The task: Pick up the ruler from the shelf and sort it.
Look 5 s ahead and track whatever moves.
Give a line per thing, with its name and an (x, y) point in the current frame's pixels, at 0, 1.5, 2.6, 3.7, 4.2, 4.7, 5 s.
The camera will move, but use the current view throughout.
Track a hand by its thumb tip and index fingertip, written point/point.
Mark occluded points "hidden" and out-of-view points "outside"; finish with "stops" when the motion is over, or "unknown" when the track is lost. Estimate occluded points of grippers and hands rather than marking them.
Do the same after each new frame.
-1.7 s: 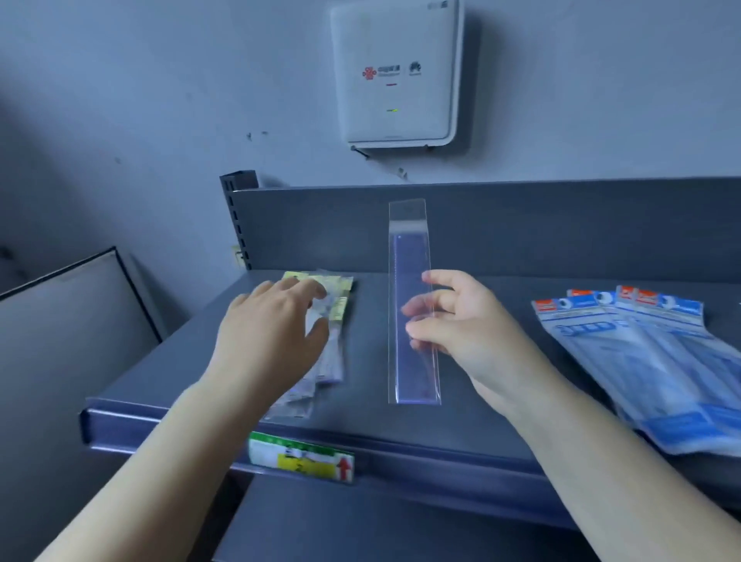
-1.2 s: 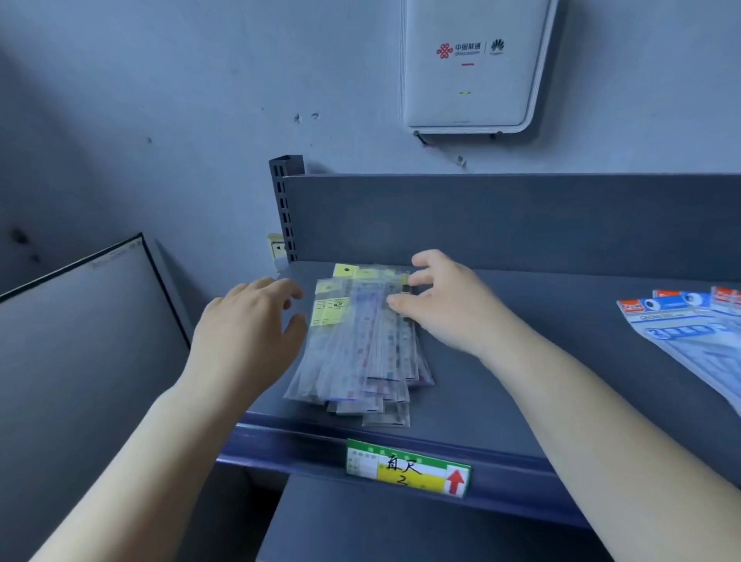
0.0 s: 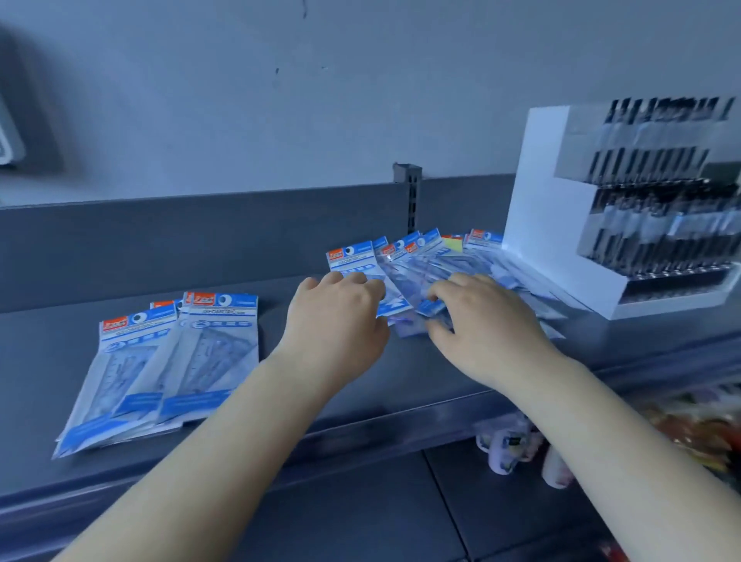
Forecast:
blue set square packet: (446, 269) (484, 293) (327, 205) (171, 337) stops
clear ruler in clear sleeve: hidden (531, 291) (394, 243) outside outside hidden hidden
left hand: (384, 301)/(381, 283) (500, 311)/(465, 290) (305, 260)/(307, 251) outside outside outside (102, 316)/(112, 299)
right hand: (422, 305)/(423, 290) (524, 309)/(540, 269) (389, 277)/(389, 263) outside outside outside (142, 323)/(152, 297)

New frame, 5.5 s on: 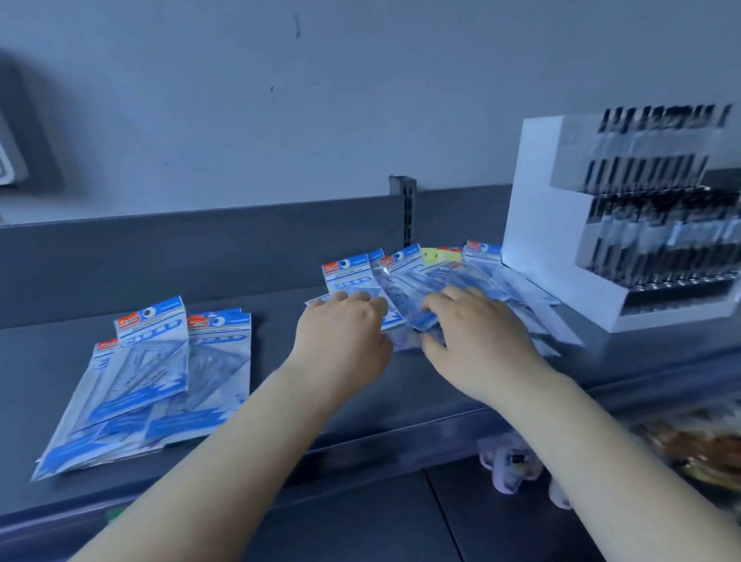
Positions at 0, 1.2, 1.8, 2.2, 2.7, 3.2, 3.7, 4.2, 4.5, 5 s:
blue set square packet with folded top: hidden (486, 306) (483, 300) (483, 276) (354, 252) (160, 353) (149, 366) stops
purple ruler in clear sleeve: hidden (540, 280) (543, 280) (547, 273) (426, 266) (188, 289) outside outside hidden hidden
left hand: (390, 320)/(384, 302) (505, 305)/(488, 300) (501, 314)/(474, 279) (490, 298)/(471, 249) (349, 280)/(351, 258) (86, 330)/(86, 300) outside outside outside (69, 342)/(92, 314)
right hand: (415, 317)/(416, 298) (531, 291)/(545, 267) (545, 293)/(547, 267) (548, 294)/(551, 268) (430, 283)/(423, 253) (186, 309)/(169, 275) outside outside outside (137, 352)/(151, 316)

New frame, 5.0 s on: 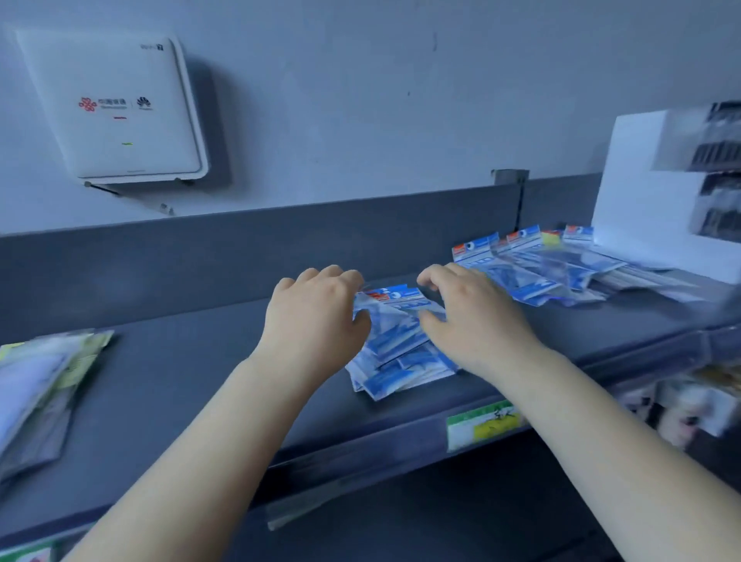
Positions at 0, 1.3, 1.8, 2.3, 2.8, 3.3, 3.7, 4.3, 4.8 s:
blue set square packet: (500, 269) (564, 270) (549, 263) (510, 213) (388, 251) (382, 311) (391, 296) hidden hidden
blue set square packet: (550, 260) (616, 253) (620, 262) (614, 210) (477, 244) (434, 243) hidden hidden hidden
left hand: (364, 292)/(362, 273) (569, 292)/(554, 293) (547, 294)/(522, 275) (470, 246)/(483, 235) (374, 292)/(372, 273) (365, 299)/(349, 265) (464, 275)/(452, 249) (632, 265)/(614, 248) (645, 283)/(612, 279)
right hand: (421, 298)/(415, 272) (601, 268)/(602, 267) (624, 265)/(625, 239) (615, 243)/(627, 222) (473, 268)/(483, 243) (445, 249)/(457, 223) (527, 276)/(521, 256) (656, 260)/(649, 249) (644, 284)/(638, 253)

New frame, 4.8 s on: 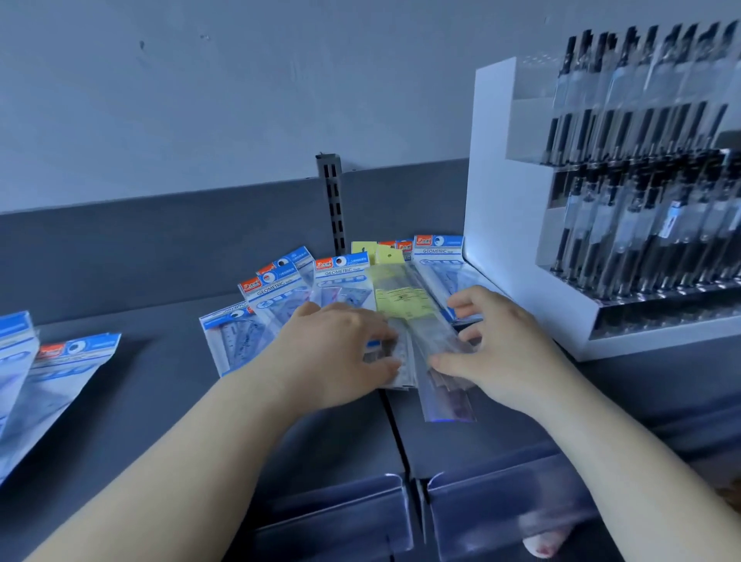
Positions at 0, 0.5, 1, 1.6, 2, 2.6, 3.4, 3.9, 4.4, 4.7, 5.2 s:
clear ruler with yellow label: (415, 315) (426, 265) (409, 273) (230, 270) outside outside outside outside hidden hidden hidden
clear ruler with yellow label: hidden (384, 330) (335, 347) (93, 391) outside outside outside outside hidden hidden hidden
clear ruler with yellow label: hidden hidden hidden hidden hidden hidden hidden hidden hidden (316, 371) (396, 325)
left hand: (410, 358)/(398, 337) (376, 397)/(367, 383) (236, 396)/(282, 382) outside outside outside outside outside outside/(18, 423) (172, 414)/(191, 369) (255, 347)/(260, 331)
right hand: (426, 353)/(439, 297) (461, 306)/(439, 292) (391, 357)/(380, 337) (123, 407)/(91, 379) outside outside outside outside (2, 502)/(55, 436) (226, 439)/(244, 396) (401, 332)/(414, 315)

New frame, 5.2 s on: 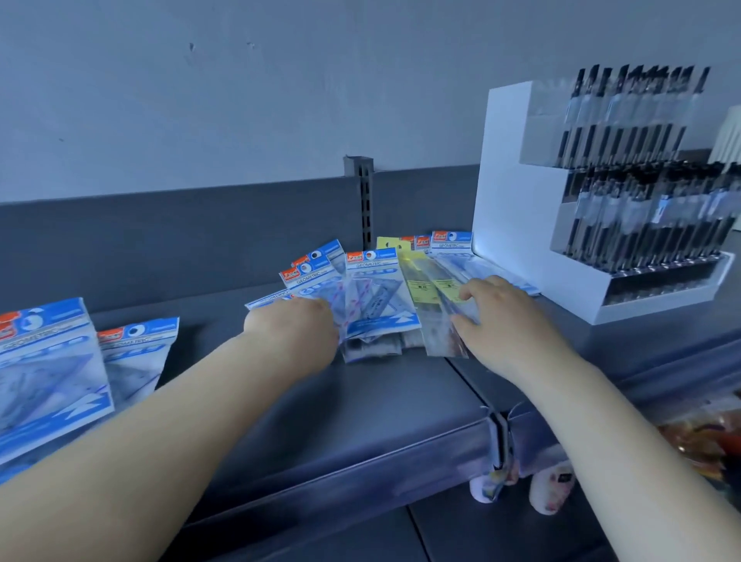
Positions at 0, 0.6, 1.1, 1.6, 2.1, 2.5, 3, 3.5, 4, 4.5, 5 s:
purple ruler in clear sleeve: (324, 306) (335, 317) (317, 324) (284, 301) outside hidden hidden outside outside stops
clear ruler with yellow label: (454, 295) (474, 294) (496, 264) (459, 236) outside hidden hidden hidden outside hidden hidden
clear ruler with yellow label: (428, 304) (439, 293) (447, 285) (426, 307) stops
left hand: (315, 324)/(312, 312) (346, 336)/(316, 333) (329, 353)/(301, 360) (277, 324)/(270, 334) outside unknown
right hand: (453, 304)/(457, 292) (471, 326)/(488, 278) (484, 302)/(493, 286) (468, 283)/(461, 271) outside unknown

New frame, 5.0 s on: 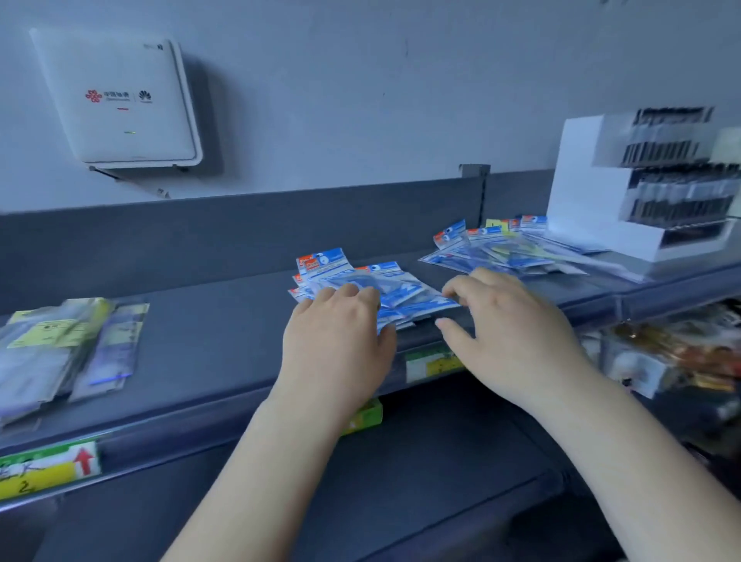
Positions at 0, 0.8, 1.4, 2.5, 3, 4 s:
clear ruler with yellow label: (552, 253) (552, 253) (553, 258) (622, 206) (505, 241) (128, 352)
clear ruler with yellow label: hidden hidden (556, 250) (573, 181) (470, 222) outside
left hand: (395, 306)/(379, 294) (583, 261)/(560, 254) (581, 260)/(554, 258) (586, 244)/(592, 237) (525, 309)/(508, 291) outside
right hand: (434, 303)/(436, 281) (599, 263)/(595, 248) (578, 258)/(577, 259) (627, 240)/(634, 220) (531, 284)/(535, 260) (140, 431)/(129, 390)

